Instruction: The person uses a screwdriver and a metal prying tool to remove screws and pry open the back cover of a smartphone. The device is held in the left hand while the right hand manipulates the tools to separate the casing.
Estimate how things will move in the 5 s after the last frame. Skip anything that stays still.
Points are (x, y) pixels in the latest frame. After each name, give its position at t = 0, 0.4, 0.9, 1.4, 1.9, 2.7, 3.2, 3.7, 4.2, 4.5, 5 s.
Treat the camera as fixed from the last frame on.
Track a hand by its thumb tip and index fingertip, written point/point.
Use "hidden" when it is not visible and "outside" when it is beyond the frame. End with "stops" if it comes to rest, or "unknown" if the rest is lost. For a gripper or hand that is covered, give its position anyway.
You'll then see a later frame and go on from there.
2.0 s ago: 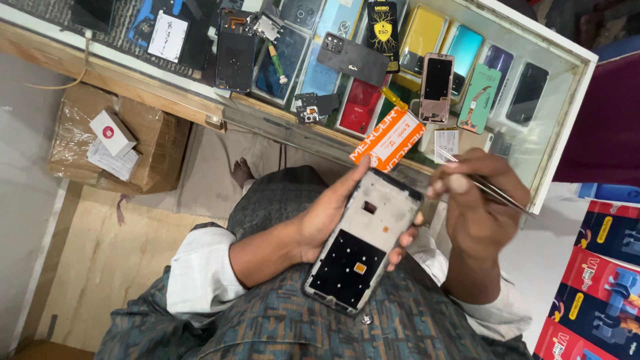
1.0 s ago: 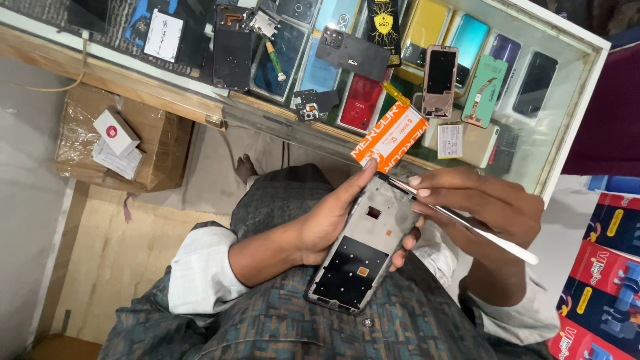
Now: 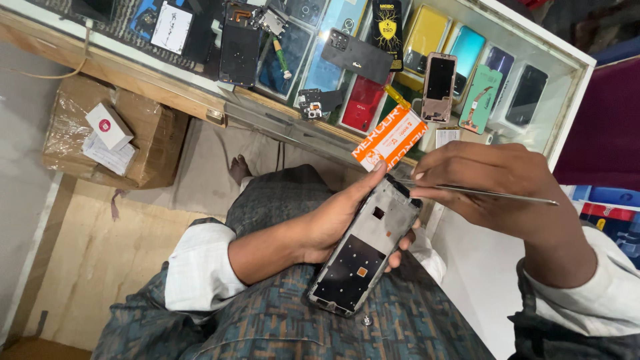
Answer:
grey and black phone mid-frame: (365, 245) (364, 247) (361, 236) (370, 232) (368, 234) (375, 228) (375, 225) (347, 197) (216, 121) (234, 133) (360, 214)
long metal tweezers: (478, 192) (477, 179) (526, 189) (513, 220) (491, 242) hidden hidden hidden (368, 128) (370, 151) (454, 184)
left hand: (378, 162)/(414, 225) (377, 163)/(413, 229) (369, 145)/(417, 221) (367, 145)/(421, 218) (360, 146)/(421, 210) (363, 139)/(422, 200) (362, 139)/(423, 197) (324, 112)/(394, 162) (208, 29)/(271, 93) (247, 35)/(296, 113) (381, 118)/(421, 179)
right hand: (417, 200)/(428, 181) (406, 173)/(432, 175) (510, 192)/(487, 185) (494, 210)/(478, 197) (456, 209)/(458, 203) unknown

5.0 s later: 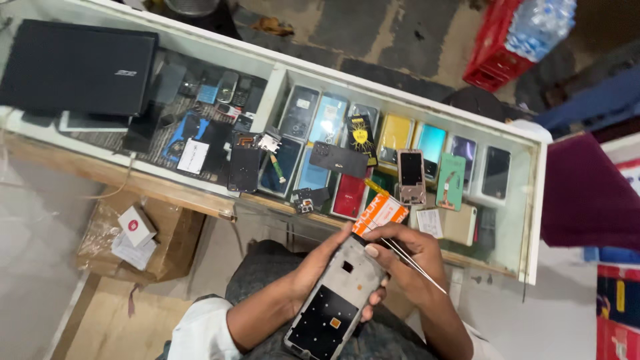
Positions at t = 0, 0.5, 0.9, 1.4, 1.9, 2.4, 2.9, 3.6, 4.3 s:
grey and black phone mid-frame: (337, 298) (360, 272) (335, 179) (226, 171) (233, 185) (227, 192) (222, 190) (235, 192) (245, 197)
long metal tweezers: (414, 265) (438, 239) (420, 216) (358, 211) (355, 222) (330, 240) (320, 238) (317, 233) (324, 242)
left hand: (346, 218)/(382, 264) (355, 195)/(409, 261) (240, 183)/(310, 139) (171, 184)/(245, 125) (187, 188)/(259, 150) (183, 198)/(255, 159) (179, 201)/(257, 162) (190, 198)/(268, 167) (203, 199)/(276, 174)
right hand: (369, 247)/(367, 236) (396, 222)/(392, 212) (394, 189)/(398, 176) (323, 237)/(353, 178) (357, 232)/(364, 212) (332, 243)/(330, 229) (323, 238)/(321, 229) (335, 243)/(318, 229) (349, 256)/(329, 236)

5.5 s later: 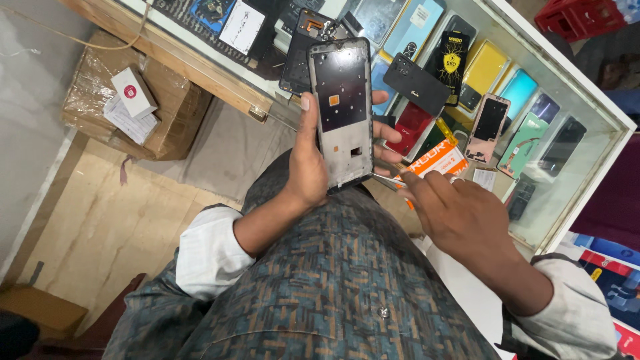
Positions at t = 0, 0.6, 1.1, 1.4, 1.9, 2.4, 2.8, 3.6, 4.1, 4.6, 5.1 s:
grey and black phone mid-frame: (342, 114) (341, 117) (343, 118) (348, 120) (349, 124) (354, 130) (358, 134) (362, 137) (363, 139) stops
left hand: (298, 94)/(384, 94) (298, 92)/(384, 99) (302, 93)/(386, 100) (310, 93)/(388, 107) (309, 93)/(387, 111) (318, 99)/(393, 122) (324, 100)/(396, 126) (329, 104)/(401, 131) (331, 107)/(401, 133) (329, 106)/(401, 131) (334, 108)/(391, 121)
right hand: (412, 196)/(407, 172) (430, 203)/(405, 173) (438, 208)/(408, 178) (428, 193)/(407, 167) (427, 189)/(410, 167) (429, 194)/(409, 170) (436, 198)/(413, 173) (432, 202)/(410, 176) (432, 204)/(411, 179) (432, 202)/(409, 178) (437, 196)/(410, 171)

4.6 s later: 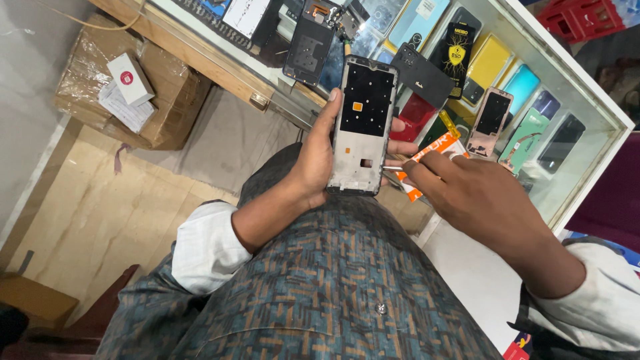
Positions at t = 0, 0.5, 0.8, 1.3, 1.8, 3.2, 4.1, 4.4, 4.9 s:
grey and black phone mid-frame: (363, 127) (365, 128) (366, 127) (366, 128) (369, 133) (348, 132) (353, 135) (351, 130) (357, 129)
long metal tweezers: (400, 168) (402, 167) (407, 161) (406, 161) (404, 161) (388, 181) (382, 187) (382, 182) (386, 183)
left hand: (331, 87)/(404, 117) (336, 90)/(394, 106) (336, 89)/(393, 104) (335, 92)/(393, 105) (341, 97)/(397, 110) (319, 103)/(376, 115) (322, 120)/(371, 117) (321, 117)/(372, 113) (328, 118)/(376, 112)
right hand: (433, 191)/(411, 166) (439, 185)/(412, 159) (447, 175)/(415, 151) (441, 187)/(417, 161) (438, 190)/(413, 160) (417, 202)/(398, 182) (411, 219)/(392, 188) (410, 217)/(394, 181) (415, 215)/(398, 179)

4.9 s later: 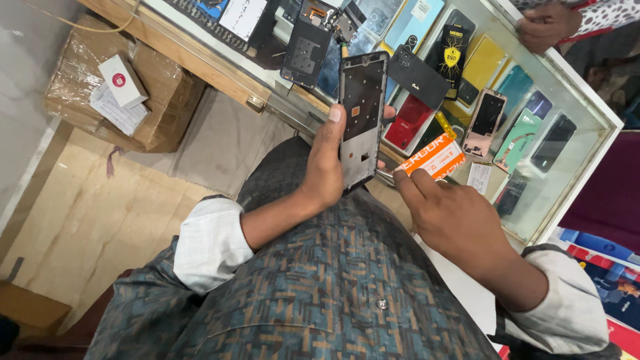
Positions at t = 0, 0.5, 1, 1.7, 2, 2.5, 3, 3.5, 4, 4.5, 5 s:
grey and black phone mid-frame: (361, 120) (362, 122) (364, 121) (371, 118) (367, 120) (373, 124) (361, 114) (392, 145) (414, 169) (423, 194) (430, 190)
long metal tweezers: (390, 176) (389, 174) (390, 175) (392, 172) (388, 176) (398, 180) (412, 183) hidden hidden hidden hidden
left hand: (332, 108)/(380, 103) (333, 110)/(383, 105) (337, 111)/(386, 107) (348, 116)/(386, 100) (342, 113)/(387, 106) (346, 132)/(390, 107) (327, 111)/(385, 97) (385, 130)/(387, 138) (418, 156)/(407, 169) (427, 180)/(424, 188) (433, 179)/(425, 187)
right hand: (420, 209)/(402, 172) (416, 200)/(404, 164) (417, 210)/(407, 185) (404, 195)/(402, 179) (393, 185)/(394, 183) (397, 187)/(403, 183) (415, 187)/(406, 178) (468, 198)/(458, 196) (464, 215)/(457, 215) (451, 239)/(445, 240) (463, 241)/(456, 239)

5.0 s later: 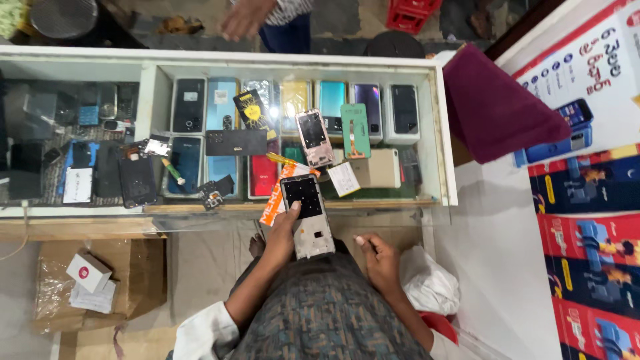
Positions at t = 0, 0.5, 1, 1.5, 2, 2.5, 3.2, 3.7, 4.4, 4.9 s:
grey and black phone mid-frame: (307, 216) (294, 205) (287, 215) (291, 211) (292, 211) (264, 221) (227, 236) (214, 227) (214, 226) (248, 205)
long metal tweezers: hidden hidden (381, 265) (387, 259) hidden hidden (329, 212) hidden hidden (318, 216)
orange and white Mercury packet: (288, 190) (288, 190) (288, 190) (288, 190) (288, 190) (288, 190) (303, 194) (295, 195) (258, 199) (266, 192)
left hand: (295, 207)/(307, 214) (295, 202)/(299, 200) (289, 213)/(294, 211) (293, 210)/(298, 209) (295, 210)/(300, 210) (266, 219)/(272, 218) (228, 235)/(238, 235) (215, 226)/(222, 232) (216, 230)/(221, 234) (253, 212)/(253, 209)
right hand: (359, 241)/(357, 241) (358, 245)/(359, 253) (386, 243)/(372, 247) (388, 238)/(384, 241) (367, 247)/(368, 248) (349, 243)/(341, 244) (312, 218)/(330, 202) (291, 217)/(309, 188) (263, 222)/(276, 186) (316, 207)/(317, 198)

